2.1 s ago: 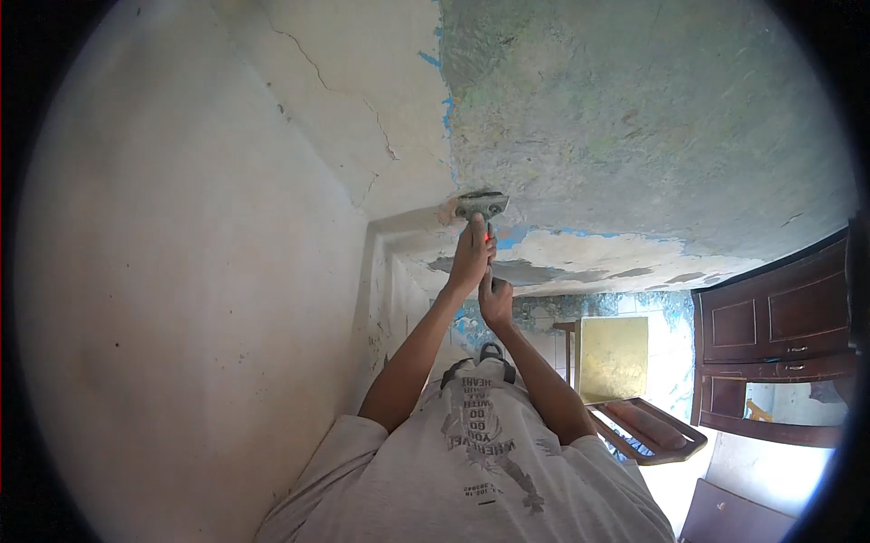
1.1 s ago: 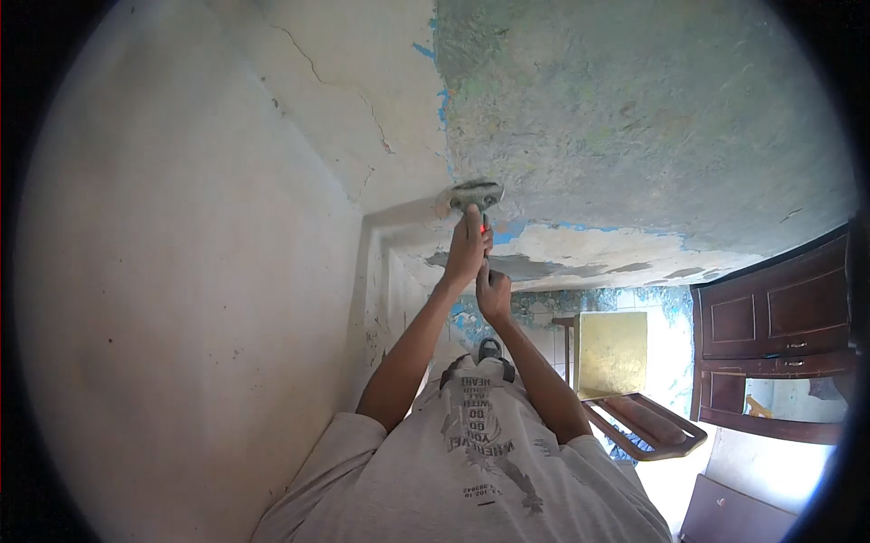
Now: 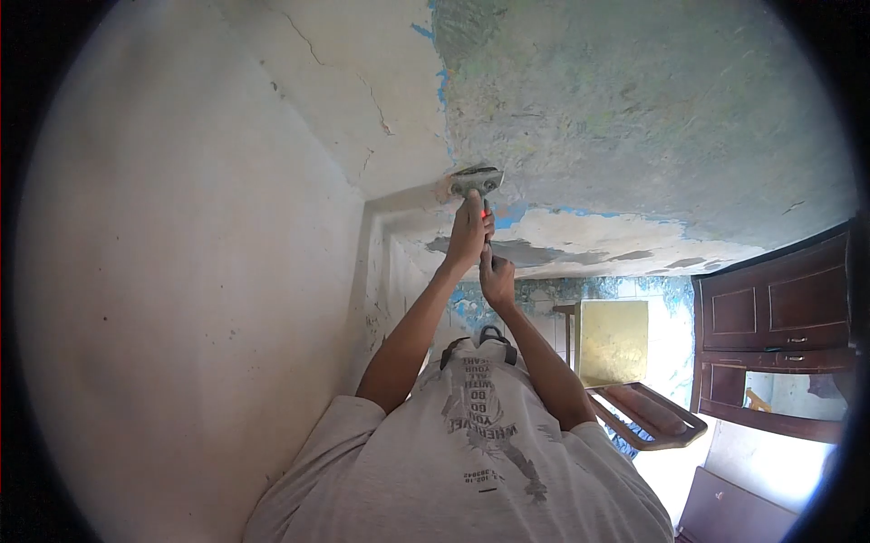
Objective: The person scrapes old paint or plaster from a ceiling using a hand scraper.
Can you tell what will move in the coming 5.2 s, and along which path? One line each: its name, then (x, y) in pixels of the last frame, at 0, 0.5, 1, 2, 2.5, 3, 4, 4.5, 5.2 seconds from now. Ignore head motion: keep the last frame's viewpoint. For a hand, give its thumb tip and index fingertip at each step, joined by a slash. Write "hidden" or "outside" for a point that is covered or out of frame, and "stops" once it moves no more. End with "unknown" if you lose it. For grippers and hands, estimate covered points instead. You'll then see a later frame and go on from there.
right hand: (482, 246)/(486, 266) (484, 250)/(485, 262) (478, 246)/(482, 266) (476, 245)/(479, 258) (479, 245)/(481, 263) (478, 245)/(475, 269) (478, 254)/(476, 274) (473, 256)/(470, 277) (472, 261)/(464, 286)

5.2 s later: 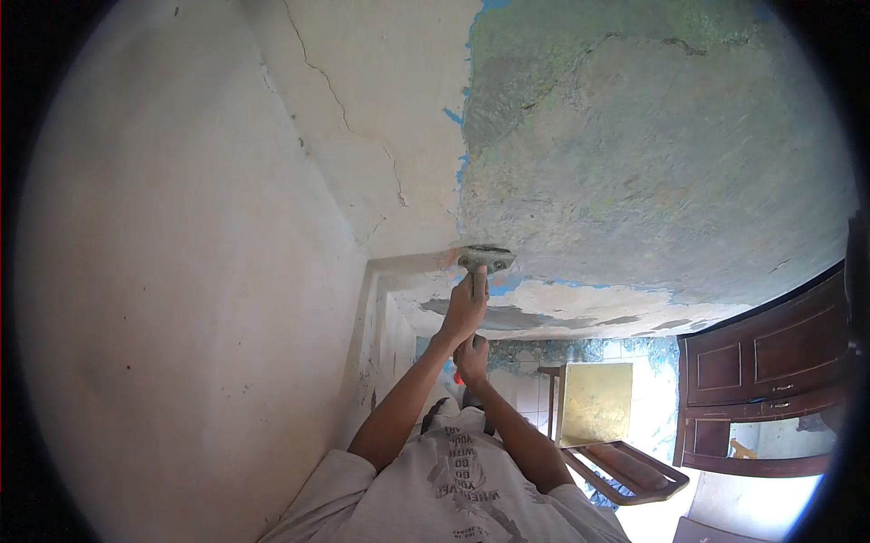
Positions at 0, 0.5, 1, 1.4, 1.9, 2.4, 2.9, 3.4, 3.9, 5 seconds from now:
metal scraper with red and black handle: (485, 259) (488, 255) (489, 261) (492, 257) (494, 240) (487, 252) (491, 233) (490, 242) (489, 233) (489, 232)
left hand: (480, 269)/(484, 292) (487, 269)/(484, 286) (489, 269)/(486, 292) (495, 265)/(491, 285) (491, 252)/(493, 279) (486, 261)/(489, 284) (485, 245)/(491, 276) (485, 252)/(492, 282) (487, 245)/(492, 274) (484, 244)/(493, 276)
right hand: (466, 327)/(457, 349) (468, 321)/(456, 351) (472, 324)/(461, 352) (475, 318)/(463, 349) (476, 313)/(464, 342) (470, 319)/(461, 343) (471, 310)/(467, 327) (478, 313)/(474, 336) (479, 311)/(477, 326) (484, 310)/(483, 327)

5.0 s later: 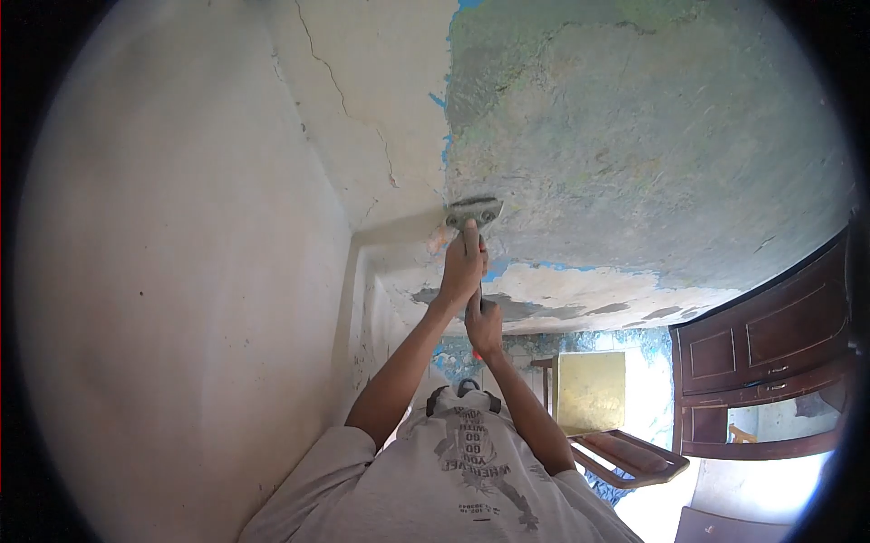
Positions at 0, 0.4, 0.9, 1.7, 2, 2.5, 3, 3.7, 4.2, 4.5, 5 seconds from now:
metal scraper with red and black handle: (474, 213) (473, 215) (475, 216) (473, 208) (471, 195) (474, 203) (470, 194) (476, 203) (473, 199) (474, 194) (472, 174)
left hand: (469, 221)/(479, 252) (470, 223)/(478, 252) (469, 224)/(479, 254) (469, 214)/(480, 247) (468, 202)/(474, 236) (468, 211)/(478, 246) (464, 202)/(477, 239) (472, 211)/(484, 247) (473, 201)/(478, 235) (473, 198)/(483, 239) (471, 180)/(483, 220)
right hand: (473, 290)/(473, 308) (474, 289)/(474, 313) (471, 298)/(472, 301) (468, 285)/(465, 308) (464, 282)/(459, 306) (463, 286)/(463, 309) (462, 287)/(457, 312) (469, 293)/(463, 320) (466, 287)/(465, 306) (464, 284)/(465, 303) (467, 287)/(466, 277)

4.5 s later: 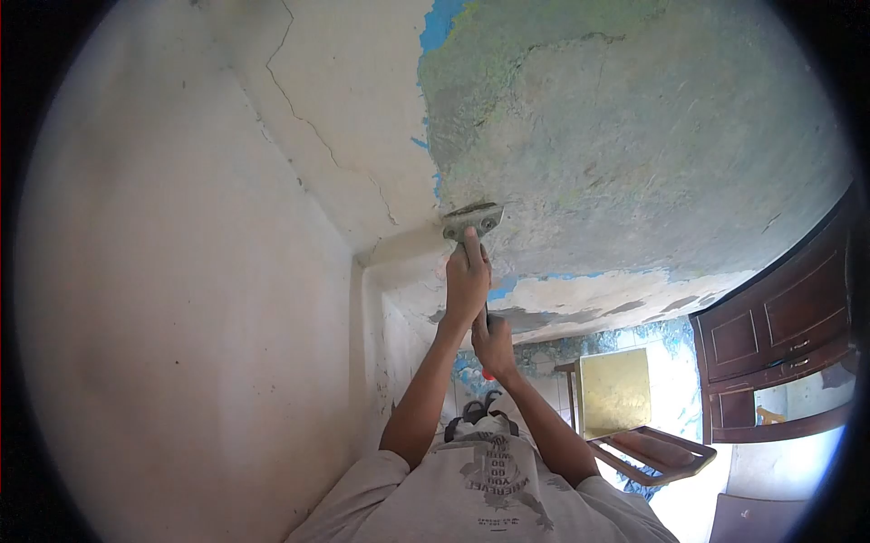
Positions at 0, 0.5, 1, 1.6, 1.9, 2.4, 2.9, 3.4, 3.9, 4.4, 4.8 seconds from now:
metal scraper with red and black handle: (472, 221) (466, 203) (470, 205) (473, 197) (475, 209) (475, 209) (472, 190) (475, 204) (471, 196) stops
left hand: (470, 228)/(484, 265) (464, 212)/(481, 249) (471, 215)/(485, 248) (475, 206)/(488, 236) (478, 218)/(489, 247) (476, 219)/(486, 249) (469, 204)/(485, 242) (473, 211)/(484, 243) (470, 208)/(481, 239) (483, 208)/(490, 239) (481, 204)/(489, 236)
right hand: (472, 308)/(475, 326) (475, 311)/(473, 300) (475, 295)/(476, 320) (481, 290)/(482, 320) (483, 294)/(483, 324) (481, 299)/(481, 326) (480, 293)/(479, 320) (480, 298)/(480, 324) (479, 290)/(478, 321) (484, 293)/(480, 323) (481, 290)/(480, 315)

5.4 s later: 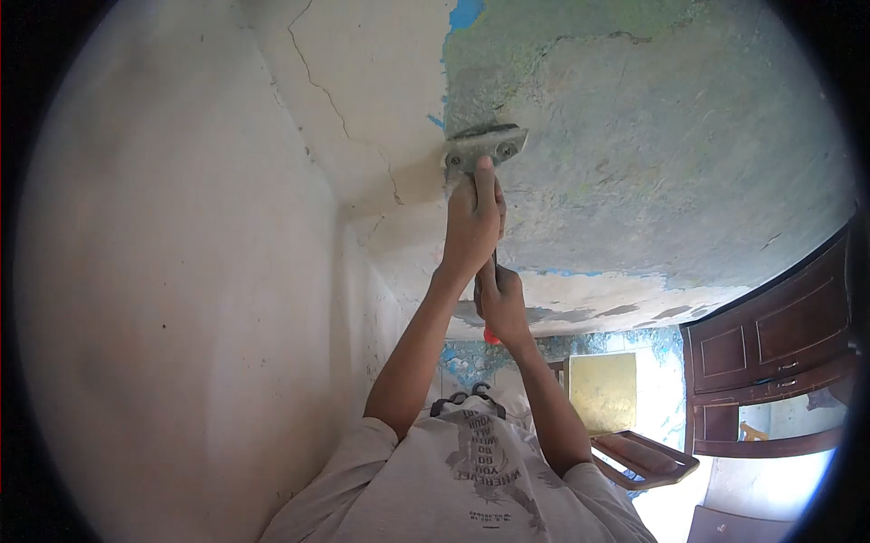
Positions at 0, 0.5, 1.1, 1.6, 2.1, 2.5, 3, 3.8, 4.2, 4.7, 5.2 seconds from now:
metal scraper with red and black handle: (485, 149) (491, 272) (475, 261) (477, 245) (477, 246) (478, 238) (478, 245) (475, 240) (479, 254) (474, 253) (482, 265)
left hand: (484, 161)/(497, 204) (486, 276)/(505, 295) (466, 259)/(490, 273) (476, 250)/(485, 273) (479, 250)/(478, 276) (477, 243)/(479, 274) (478, 248)/(481, 278) (475, 244)/(479, 273) (479, 257)/(490, 281) (470, 256)/(486, 281) (477, 265)/(488, 290)
right hand: (482, 260)/(479, 295) (513, 349)/(514, 362) (556, 347)/(552, 320) (493, 314)/(488, 336) (475, 312)/(470, 333) (478, 304)/(472, 326) (480, 310)/(476, 326) (481, 304)/(480, 321) (493, 312)/(495, 325) (489, 315)/(495, 325) (494, 323)/(498, 332)

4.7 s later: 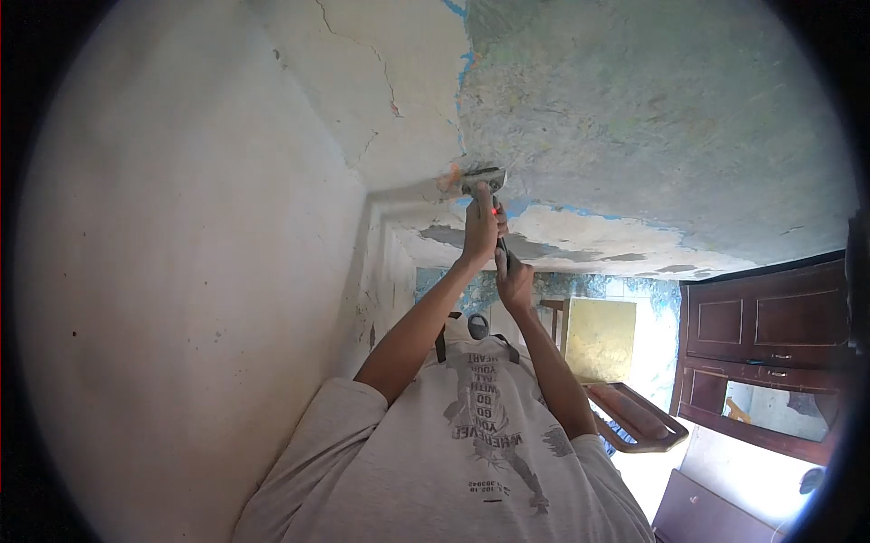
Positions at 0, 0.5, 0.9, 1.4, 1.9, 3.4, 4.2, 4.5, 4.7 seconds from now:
left hand: (481, 184)/(497, 214) (487, 194)/(498, 224) (479, 190)/(489, 219) (482, 193)/(494, 223) (478, 189)/(490, 218) (475, 186)/(492, 216) (480, 184)/(505, 212) (490, 196)/(511, 212) (503, 206)/(519, 220)
right hand: (497, 252)/(501, 263) (501, 261)/(505, 271) (494, 258)/(499, 270) (496, 262)/(500, 273) (495, 256)/(498, 269) (493, 255)/(501, 263) (520, 278)/(523, 286) (533, 296)/(536, 274) (539, 299)/(541, 272)

